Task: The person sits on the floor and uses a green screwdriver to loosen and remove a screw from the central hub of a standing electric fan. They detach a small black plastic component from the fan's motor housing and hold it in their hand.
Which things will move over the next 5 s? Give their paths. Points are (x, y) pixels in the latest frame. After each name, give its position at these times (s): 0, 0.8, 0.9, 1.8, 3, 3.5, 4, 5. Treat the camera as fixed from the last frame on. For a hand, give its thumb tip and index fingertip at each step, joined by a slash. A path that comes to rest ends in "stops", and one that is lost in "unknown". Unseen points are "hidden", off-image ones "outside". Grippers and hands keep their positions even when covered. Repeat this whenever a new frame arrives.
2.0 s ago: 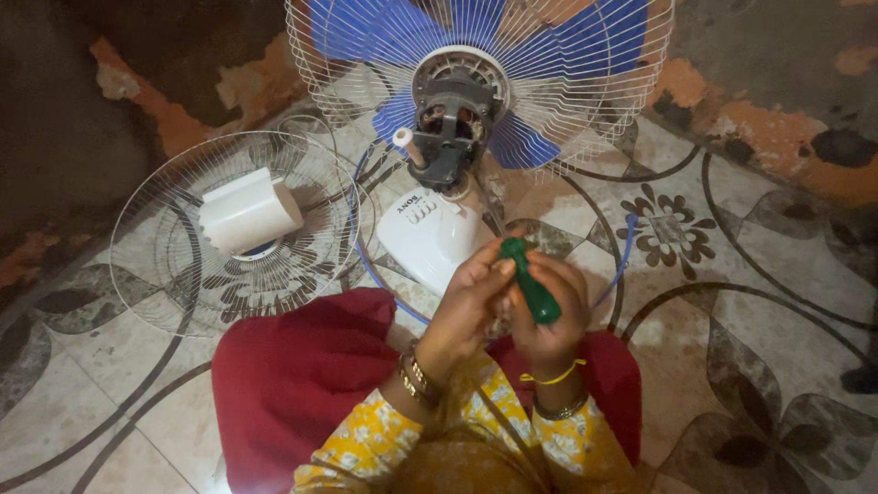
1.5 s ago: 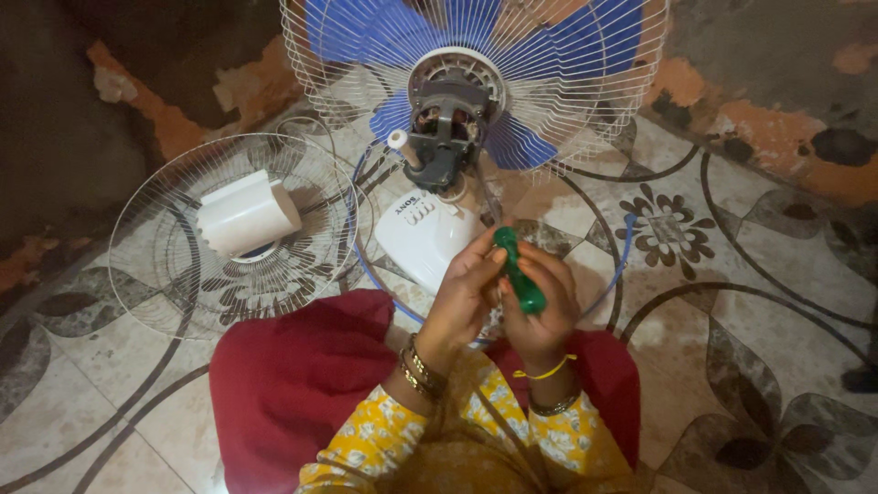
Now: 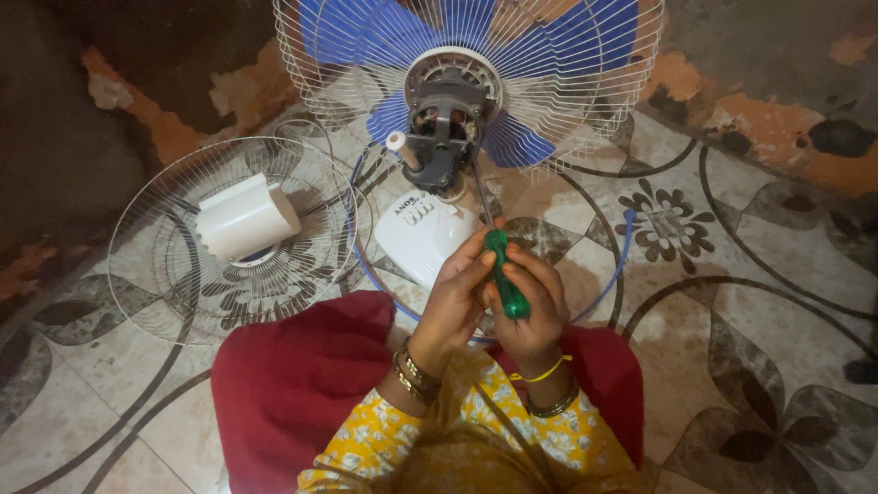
green-handled screwdriver: (497, 246) (495, 247) (494, 247) (491, 243) (501, 235) (490, 229) (498, 225) (505, 230)
left hand: (490, 253)/(503, 223) (488, 255)/(502, 224) (488, 254)/(502, 224) (482, 256)/(503, 229) (490, 252)/(509, 242) (489, 255)/(505, 245) (496, 260)/(515, 238) (507, 262)/(507, 227)
right hand: (490, 283)/(509, 264) (487, 283)/(506, 267) (488, 283)/(505, 267) (473, 299)/(510, 288) (492, 290)/(533, 279) (503, 291)/(508, 272) (505, 292)/(513, 272) (501, 293)/(522, 261)

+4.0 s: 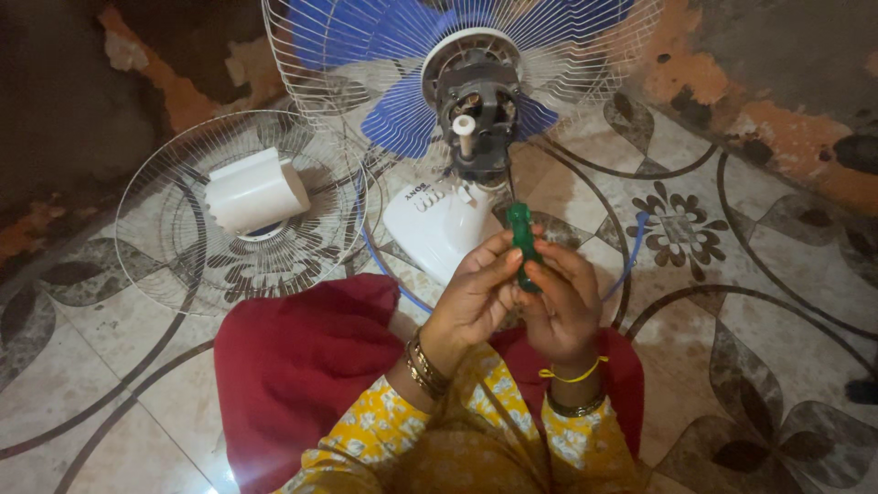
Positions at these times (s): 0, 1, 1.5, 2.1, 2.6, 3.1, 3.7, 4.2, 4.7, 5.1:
green-handled screwdriver: (519, 217) (525, 222) (527, 224) (522, 240) (508, 238) (495, 238) (494, 234) (499, 232) (511, 231) (512, 233)
left hand: (513, 252)/(534, 230) (524, 255)/(525, 219) (518, 252)/(513, 216) (509, 248)/(531, 220) (496, 245)/(521, 213) (483, 246)/(507, 211) (484, 242)/(506, 209) (490, 234)/(508, 209) (509, 255)/(513, 208) (510, 255)/(517, 209)
right hand: (522, 286)/(531, 266) (516, 286)/(542, 255) (541, 278)/(577, 251) (505, 296)/(537, 279) (484, 313)/(511, 290) (476, 310)/(503, 287) (477, 301)/(501, 281) (483, 305)/(507, 282) (504, 294)/(538, 281) (501, 293)/(535, 282)

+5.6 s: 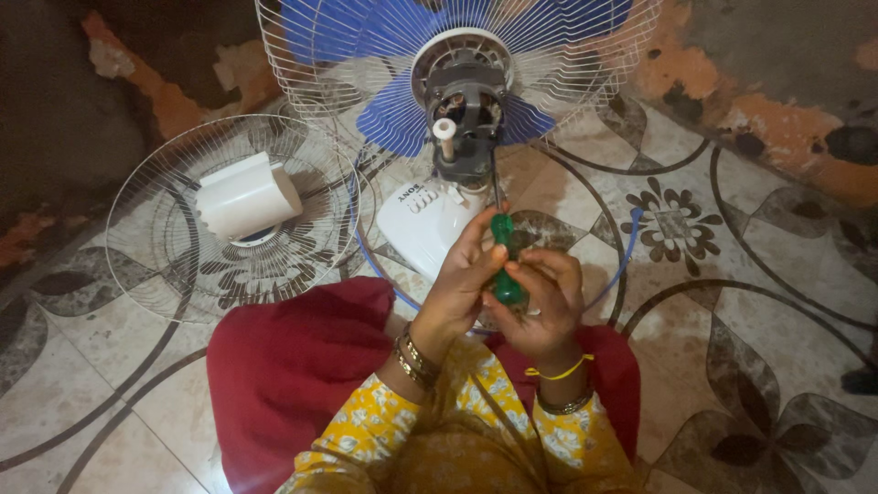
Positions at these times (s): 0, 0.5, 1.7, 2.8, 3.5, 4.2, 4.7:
green-handled screwdriver: (502, 228) (538, 220) (556, 216) (510, 248) (510, 239) (545, 234) (532, 233)
left hand: (502, 248)/(504, 209) (535, 284)/(531, 227) (557, 320)/(549, 241) (515, 272)/(525, 248) (508, 264)/(520, 231) (478, 240)/(480, 211) (442, 152)/(435, 82)
right hand: (489, 291)/(515, 267) (544, 262)/(586, 251) (560, 251)/(583, 232) (528, 286)/(549, 277) (515, 270)/(533, 262) (551, 254)/(563, 250) (541, 252)/(553, 245)

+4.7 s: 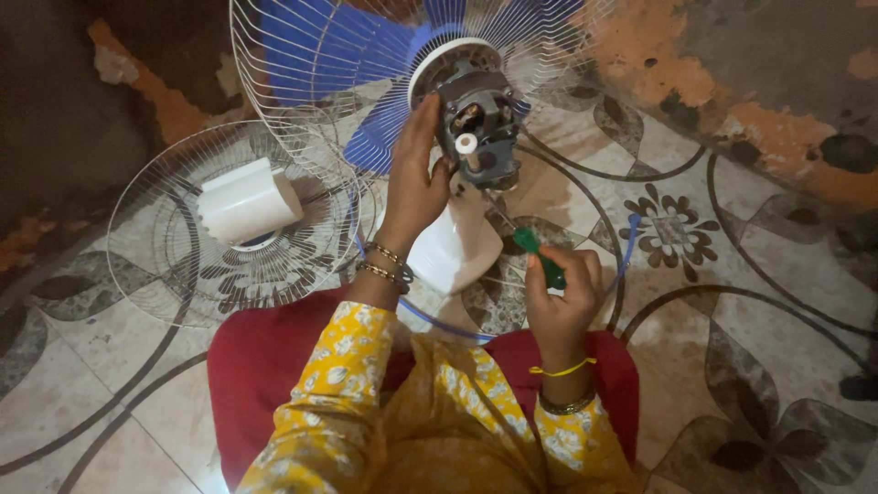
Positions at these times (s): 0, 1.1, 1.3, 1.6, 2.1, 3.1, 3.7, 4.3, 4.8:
green-handled screwdriver: (525, 240) (523, 236) (519, 234) (513, 233) (500, 233) (496, 236) (490, 234) stops
left hand: (440, 163)/(433, 98) (438, 181)/(430, 130) (472, 214)/(460, 191) (499, 236)/(507, 218) (502, 239)/(506, 223) (491, 242)/(511, 219) (486, 236)/(508, 217) (482, 238)/(503, 214) (487, 245)/(498, 213)
right hand: (534, 258)/(545, 251) (531, 267)/(549, 261) (528, 265)/(548, 258) (529, 267)/(543, 254) (514, 279)/(529, 265) (501, 276)/(520, 252) (506, 291)/(513, 261) (487, 300)/(502, 273) (500, 300)/(497, 275)

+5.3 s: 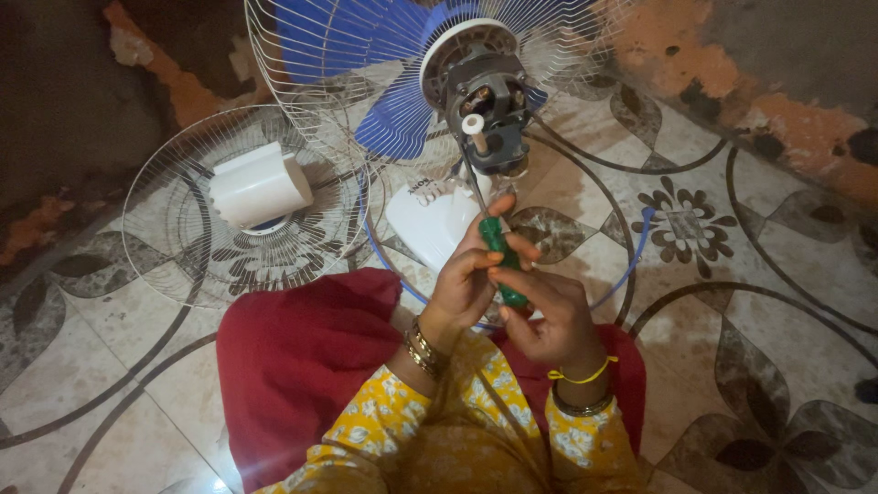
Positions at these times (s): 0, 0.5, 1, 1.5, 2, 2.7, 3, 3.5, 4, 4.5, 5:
left hand: (493, 258)/(511, 200) (491, 249)/(512, 198) (497, 243)/(512, 197) (502, 239)/(509, 196) (510, 250)/(510, 200) (504, 242)/(513, 204) (505, 256)/(516, 203) (508, 251)/(513, 206) (493, 219)/(514, 208) (479, 240)/(496, 201) (478, 238)/(495, 202)
right hand: (510, 304)/(499, 272) (492, 301)/(515, 269) (497, 301)/(514, 274) (500, 297)/(503, 274) (503, 299)/(508, 269) (496, 304)/(499, 280) (498, 304)/(507, 268) (497, 302)/(499, 269) (490, 289)/(494, 260) (488, 304)/(484, 278) (468, 302)/(478, 275)

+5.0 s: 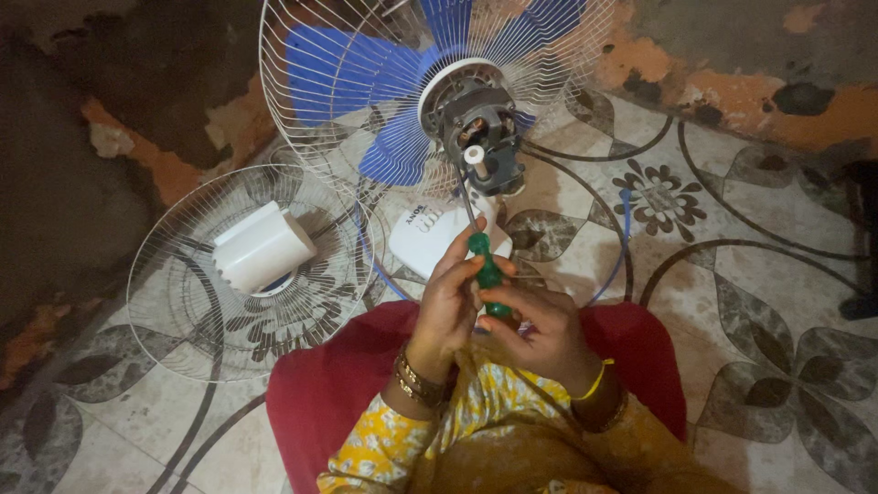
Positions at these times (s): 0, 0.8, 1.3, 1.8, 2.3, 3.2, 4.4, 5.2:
left hand: (476, 258)/(484, 221) (476, 262)/(485, 226) (478, 261)/(484, 225) (479, 248)/(486, 221) (486, 254)/(482, 218) (480, 258)/(476, 217) (479, 263)/(471, 211) (476, 259)/(466, 210)
right hand: (481, 322)/(485, 295) (483, 322)/(488, 298) (485, 318)/(489, 294) (496, 314)/(512, 282) (493, 318)/(495, 292) (492, 310)/(505, 287) (499, 312)/(499, 282) (490, 317)/(487, 281)

